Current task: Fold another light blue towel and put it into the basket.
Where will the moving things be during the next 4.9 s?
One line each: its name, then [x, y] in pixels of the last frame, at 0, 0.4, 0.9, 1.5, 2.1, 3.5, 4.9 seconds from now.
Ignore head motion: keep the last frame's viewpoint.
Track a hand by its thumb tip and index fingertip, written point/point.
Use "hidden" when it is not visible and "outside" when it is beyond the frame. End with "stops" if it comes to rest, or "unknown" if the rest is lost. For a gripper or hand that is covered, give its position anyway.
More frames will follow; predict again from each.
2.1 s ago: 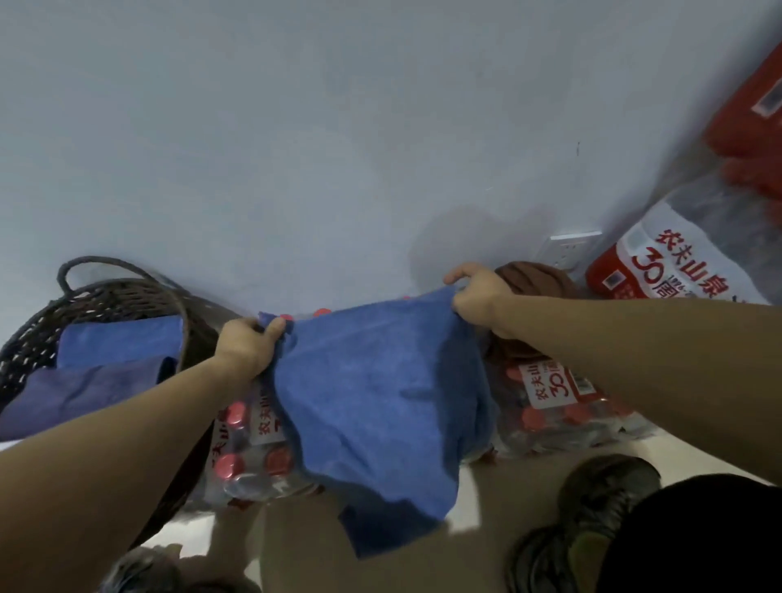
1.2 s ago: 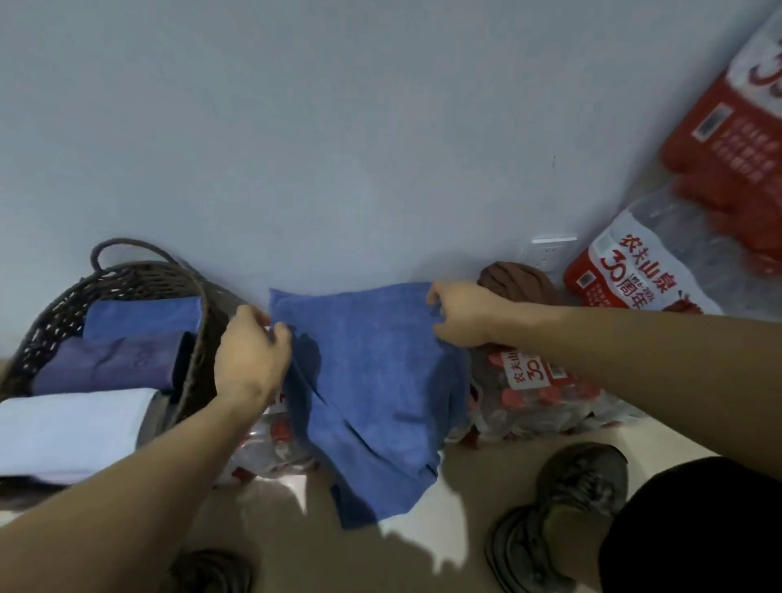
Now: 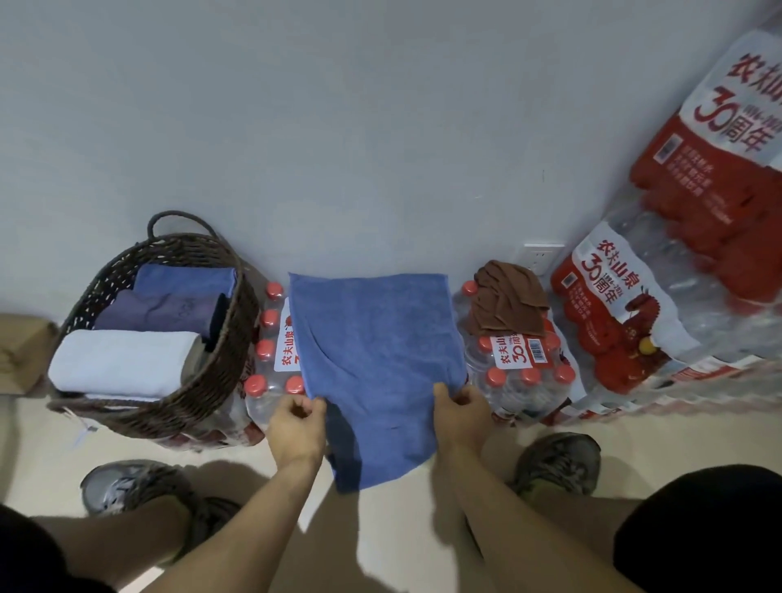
light blue towel: [376, 364] [373, 366] [379, 358] [371, 351] [364, 382] [346, 332] [374, 339]
left hand: [317, 400]/[313, 414] [283, 392]/[277, 401] [321, 343]/[298, 302] [324, 442]/[300, 440] [344, 409]/[335, 417] [327, 266]/[313, 267] [313, 318]/[310, 317]
right hand: [439, 385]/[442, 401] [460, 387]/[472, 399] [446, 322]/[462, 315] [377, 387]/[375, 374] [341, 375]/[350, 370] [334, 292]/[339, 288] [433, 370]/[461, 368]

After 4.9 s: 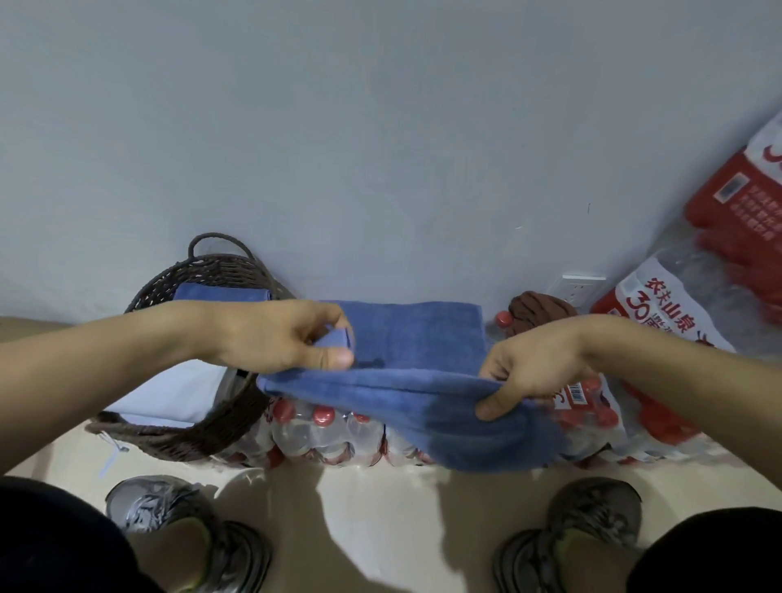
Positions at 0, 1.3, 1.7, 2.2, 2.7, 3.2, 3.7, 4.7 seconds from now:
light blue towel: [415, 381] [400, 369] [401, 377] [400, 371] [402, 372] [403, 373] [396, 374] [397, 387]
left hand: [355, 357]/[350, 354] [323, 302]/[330, 299] [334, 300]/[335, 292] [328, 295]/[335, 296] [327, 292]/[325, 302] [351, 288]/[347, 291] [358, 286]/[344, 296] [322, 445]/[317, 452]
right hand: [476, 417]/[508, 419] [471, 298]/[471, 299] [459, 314]/[472, 301] [461, 300]/[473, 294] [472, 286]/[477, 293] [477, 295]/[487, 300] [346, 287]/[351, 282] [336, 292]/[335, 294]

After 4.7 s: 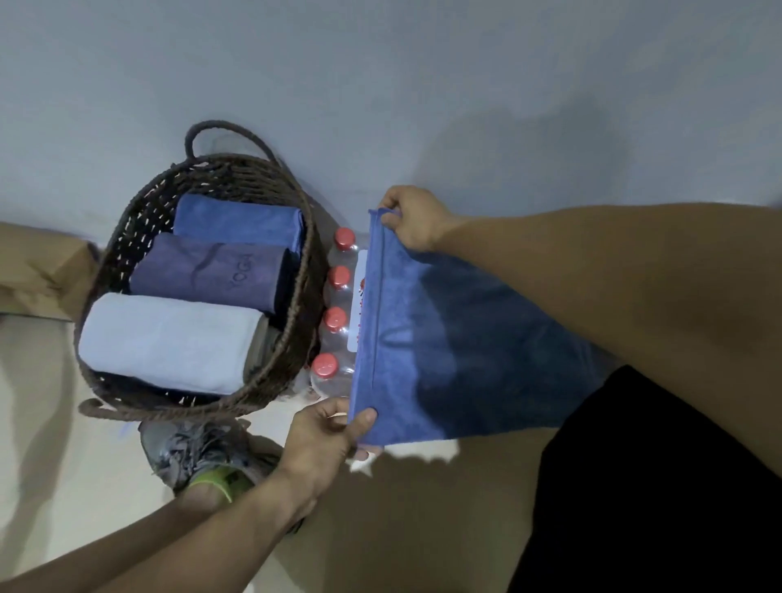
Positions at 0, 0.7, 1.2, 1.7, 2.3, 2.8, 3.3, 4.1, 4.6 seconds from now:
light blue towel: [464, 345] [468, 329] [465, 327] [469, 335] [489, 348] [485, 351] [482, 344] [462, 338] [485, 328]
left hand: [374, 412]/[367, 416] [396, 315]/[392, 324] [424, 286]/[416, 246] [429, 285]/[416, 244] [575, 286]/[582, 254] [578, 294]/[581, 258] [565, 454]/[571, 416] [579, 379]/[573, 387] [430, 390]/[442, 385]
right hand: [386, 213]/[384, 216] [505, 223]/[516, 213] [549, 367]/[576, 376] [586, 372]/[595, 386] [565, 408]/[594, 439] [570, 432]/[592, 449] [583, 427]/[599, 438] [594, 372]/[598, 369] [624, 399]/[606, 394]

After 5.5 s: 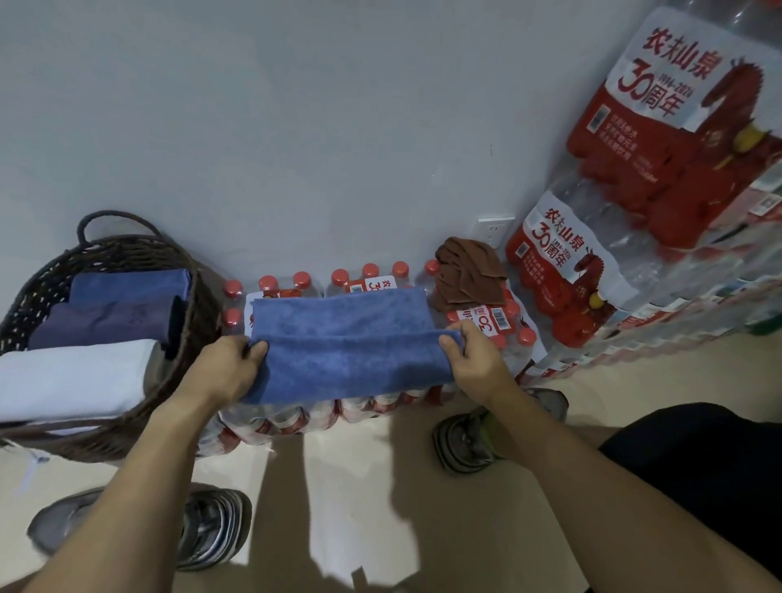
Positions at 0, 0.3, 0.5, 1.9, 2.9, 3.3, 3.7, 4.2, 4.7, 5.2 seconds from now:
light blue towel: [348, 347] [345, 342] [341, 345] [351, 348] [352, 352] [353, 345] [357, 344] [380, 345] [335, 344] [332, 343]
left hand: [264, 339]/[255, 363] [263, 329]/[265, 347] [262, 347]/[253, 348] [259, 340]/[249, 339] [315, 356]/[294, 324] [313, 355]/[294, 320] [319, 345]/[298, 319] [348, 343]/[330, 312] [297, 347]/[284, 330] [299, 340]/[287, 358]
right hand: [442, 338]/[445, 341] [426, 333]/[425, 337] [428, 341]/[435, 349] [431, 321]/[439, 330] [418, 319]/[443, 325] [415, 306]/[421, 313] [430, 304]/[435, 325] [454, 305]/[462, 323] [351, 288]/[361, 293] [298, 330]/[301, 326]

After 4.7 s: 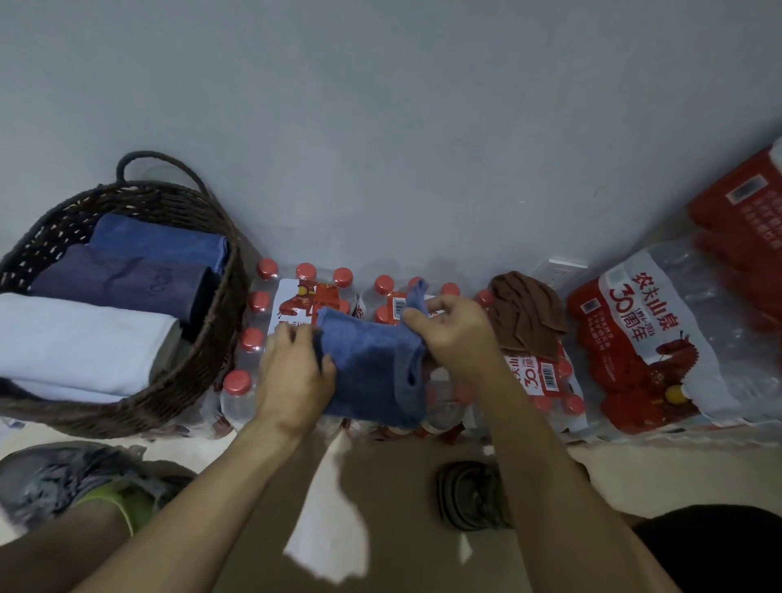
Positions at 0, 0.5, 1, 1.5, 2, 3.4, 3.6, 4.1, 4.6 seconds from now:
light blue towel: [370, 367] [362, 362] [366, 351] [395, 410] [443, 394] [430, 382] [432, 382] [443, 380] [439, 371]
left hand: [326, 357]/[316, 333] [330, 352]/[313, 369] [335, 387]/[306, 387] [382, 376]/[376, 353] [411, 361]/[389, 321] [398, 392]/[380, 388] [397, 390]/[374, 365] [402, 412]/[412, 380] [402, 341]/[385, 330]
right hand: [407, 311]/[415, 319] [332, 338]/[335, 334] [340, 372]/[338, 340] [404, 386]/[401, 342] [459, 341]/[455, 335] [423, 401]/[425, 339] [422, 403]/[424, 338] [460, 436]/[455, 378] [455, 374]/[461, 357]

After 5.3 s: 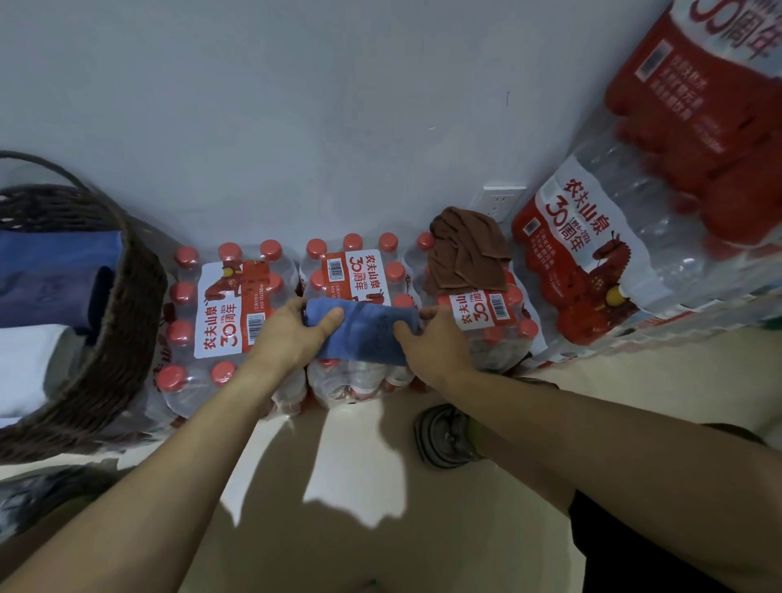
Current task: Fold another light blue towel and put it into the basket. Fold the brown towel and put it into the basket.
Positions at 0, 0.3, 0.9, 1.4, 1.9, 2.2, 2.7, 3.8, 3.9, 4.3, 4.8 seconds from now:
light blue towel: [363, 331] [364, 335] [246, 272] [80, 224] [91, 248] [93, 259] [24, 241] stops
brown towel: [467, 252] [467, 252] [467, 252] [467, 252] [467, 252] [467, 252] [467, 252] [445, 256] [436, 266] [362, 253] [294, 267]
left hand: [339, 308]/[314, 302] [347, 304]/[327, 318] [163, 247]/[196, 225] outside outside outside/[2, 229] [113, 202]/[130, 202] [462, 256]/[457, 232] [451, 245]/[439, 229] [328, 165]/[315, 176] [201, 199]/[205, 186]
right hand: [400, 321]/[417, 313] [403, 326]/[414, 331] [252, 317]/[261, 290] [65, 201]/[91, 178] [68, 224]/[37, 210] [75, 273]/[60, 236] [315, 244]/[314, 229] [439, 253]/[459, 233] [424, 237]/[442, 225] [330, 148]/[329, 166] [278, 156]/[283, 171]

